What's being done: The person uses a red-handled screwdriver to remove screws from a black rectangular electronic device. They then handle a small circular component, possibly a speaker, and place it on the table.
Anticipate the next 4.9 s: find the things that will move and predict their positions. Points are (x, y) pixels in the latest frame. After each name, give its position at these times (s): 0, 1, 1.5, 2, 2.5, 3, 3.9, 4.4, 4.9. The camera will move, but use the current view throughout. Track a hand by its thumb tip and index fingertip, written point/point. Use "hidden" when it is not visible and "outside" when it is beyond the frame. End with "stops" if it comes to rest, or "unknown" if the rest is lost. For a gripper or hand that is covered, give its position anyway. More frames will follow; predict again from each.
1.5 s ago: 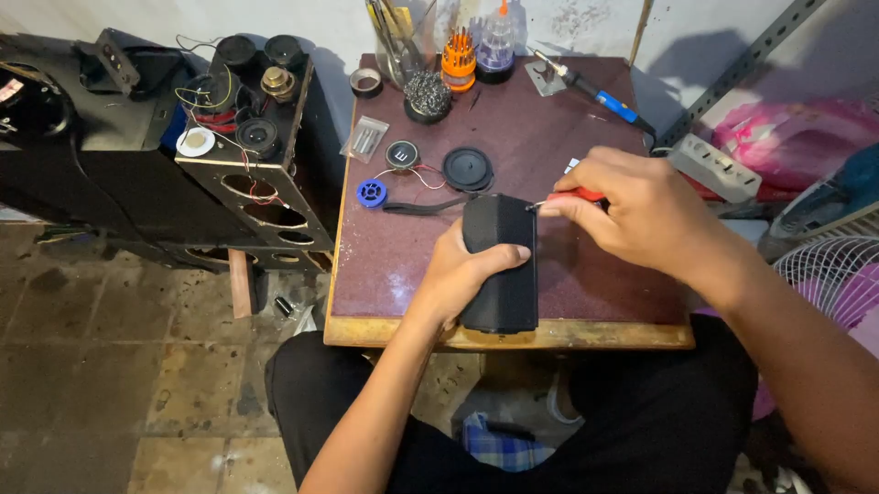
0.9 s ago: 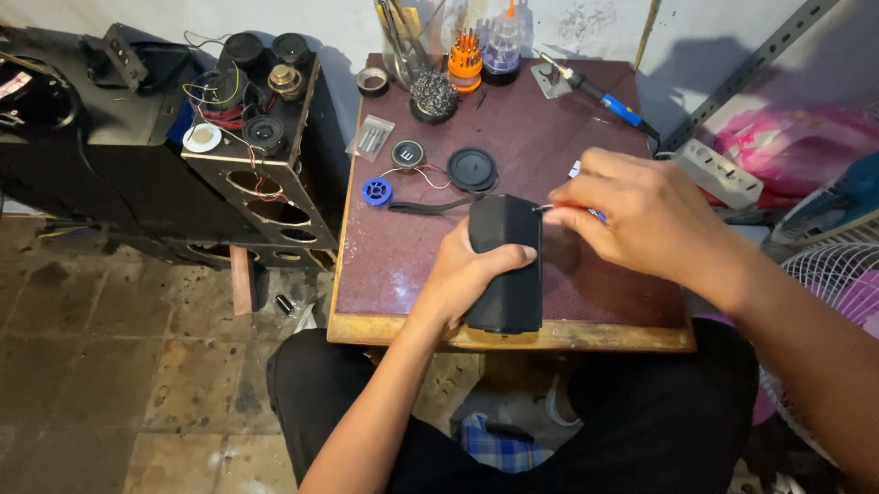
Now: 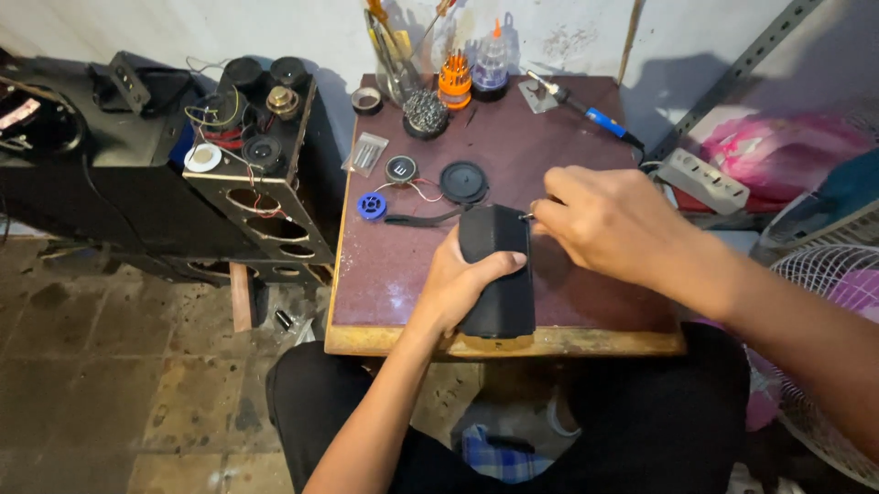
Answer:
black rectangular portable speaker: (496, 272) (499, 274) (500, 276) (477, 265) (447, 255) (459, 254) (445, 238) (445, 233) (440, 233)
small red-handled screwdriver: (538, 217) (536, 221) (535, 223) (542, 174) (492, 167) (481, 169) (546, 187) (539, 255) (525, 257)
left hand: (530, 256)/(502, 233) (534, 264)/(504, 240) (534, 266)/(505, 239) (506, 245)/(480, 229) (472, 230)/(450, 221) (487, 230)/(457, 217) (461, 226)/(439, 201) (457, 211)/(433, 210) (452, 210)/(428, 212)
right hand: (537, 220)/(562, 222) (543, 229)/(549, 228) (540, 228)/(552, 229) (533, 187)/(535, 172) (474, 180)/(478, 167) (466, 177)/(469, 166) (519, 198)/(522, 192) (507, 273)/(509, 258) (493, 272)/(496, 266)

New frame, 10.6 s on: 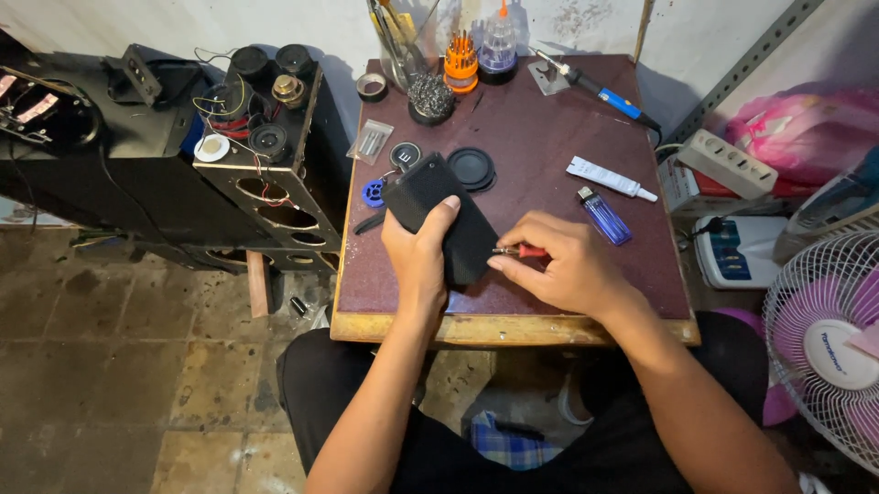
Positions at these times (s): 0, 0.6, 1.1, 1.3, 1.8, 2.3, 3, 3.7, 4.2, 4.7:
small red-handled screwdriver: (527, 251) (524, 249) (520, 249) (516, 250) (523, 237) (513, 236) (519, 233) (506, 238) (524, 239) (528, 241)
right hand: (498, 259)/(503, 248) (520, 252)/(518, 246) (517, 254)/(515, 246) (520, 254)/(519, 249) (505, 245)/(516, 232) (510, 241)/(519, 233) (504, 247)/(511, 233) (509, 234)/(531, 235) (502, 257)/(513, 233) (514, 257)/(513, 242)

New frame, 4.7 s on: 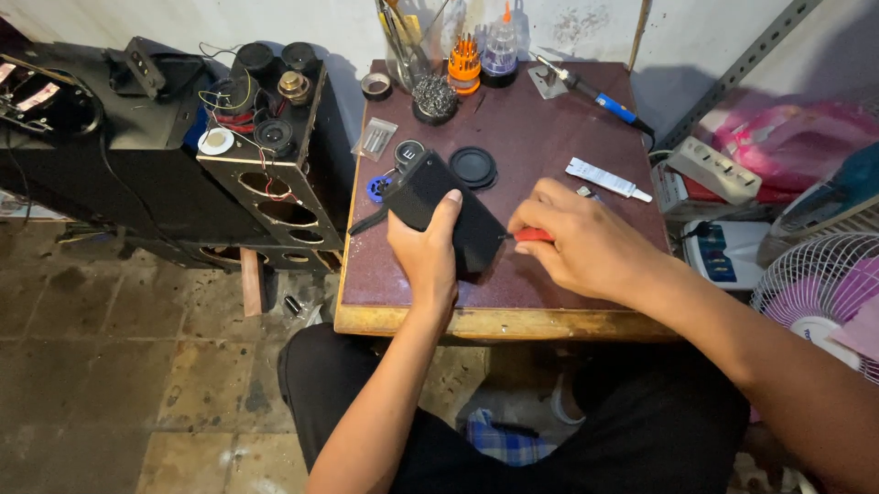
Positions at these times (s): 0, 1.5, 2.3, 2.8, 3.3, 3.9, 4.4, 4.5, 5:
left hand: (456, 194)/(432, 199) (459, 195)/(430, 193) (468, 198)/(436, 195) (470, 199)/(437, 197) (468, 198)/(436, 195) (465, 196)/(433, 195) (468, 200)/(437, 198) stops
right hand: (519, 250)/(519, 235) (511, 247)/(521, 238) (520, 253)/(524, 251) (525, 254)/(512, 246) (520, 259)/(518, 264) (521, 251)/(524, 259) (510, 253)/(522, 257) stops

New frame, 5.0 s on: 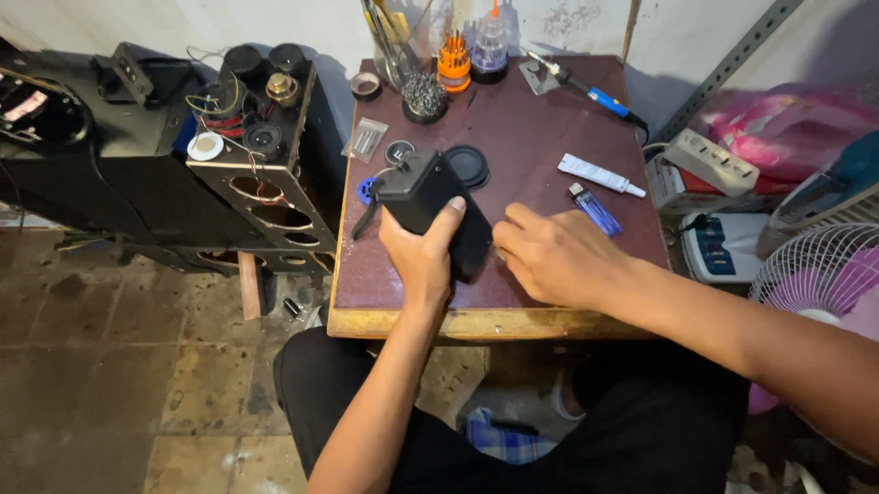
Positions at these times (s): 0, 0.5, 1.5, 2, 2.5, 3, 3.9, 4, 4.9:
black rectangular portable speaker: (434, 213) (443, 217) (449, 216) (450, 215) (451, 216) (450, 214) (460, 215) (455, 213) (489, 187)
small red-handled screwdriver: hidden (508, 186) (473, 182) (471, 182) (476, 184) (475, 182) (499, 178) (502, 178) (568, 195)
left hand: (462, 201)/(427, 194) (465, 203)/(427, 188) (482, 213)/(427, 166) (483, 214)/(424, 157) (484, 217)/(434, 165) (482, 209)/(438, 175) (489, 211)/(445, 178) (489, 209)/(444, 179) (487, 215)/(461, 166)
right hand: (506, 251)/(512, 251) (496, 188)/(497, 184) (485, 184)/(505, 204) (492, 190)/(503, 207) (513, 184)/(515, 212) (514, 181)/(509, 206) (505, 192)/(518, 208) (503, 181)/(519, 187) (536, 194)/(537, 173)

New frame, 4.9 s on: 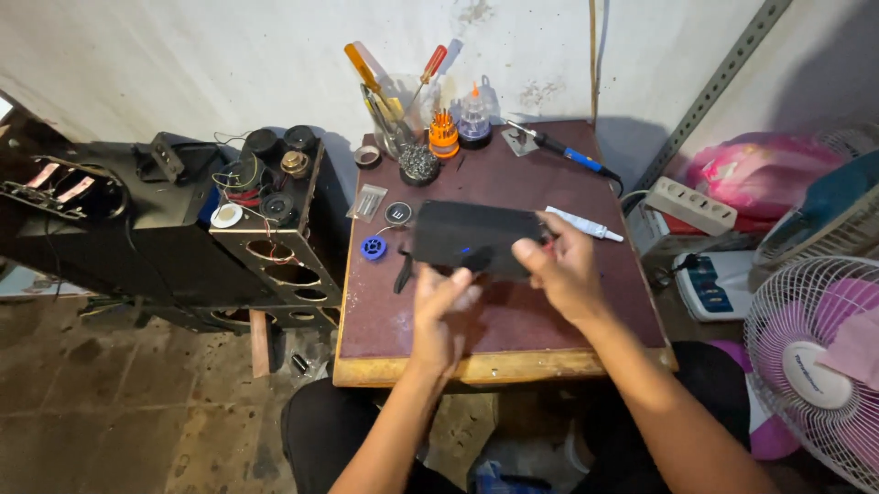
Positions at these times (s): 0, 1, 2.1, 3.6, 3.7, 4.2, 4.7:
black rectangular portable speaker: (475, 240) (477, 259) stops
small red-handled screwdriver: (548, 244) (566, 265) (565, 265) (528, 259) stops
left hand: (472, 265)/(449, 223) (470, 266)/(443, 235) stops
right hand: (518, 245)/(519, 226) (528, 213)/(539, 262) (552, 265)/(539, 258) (544, 266)/(553, 277) (546, 264)/(555, 274) stops

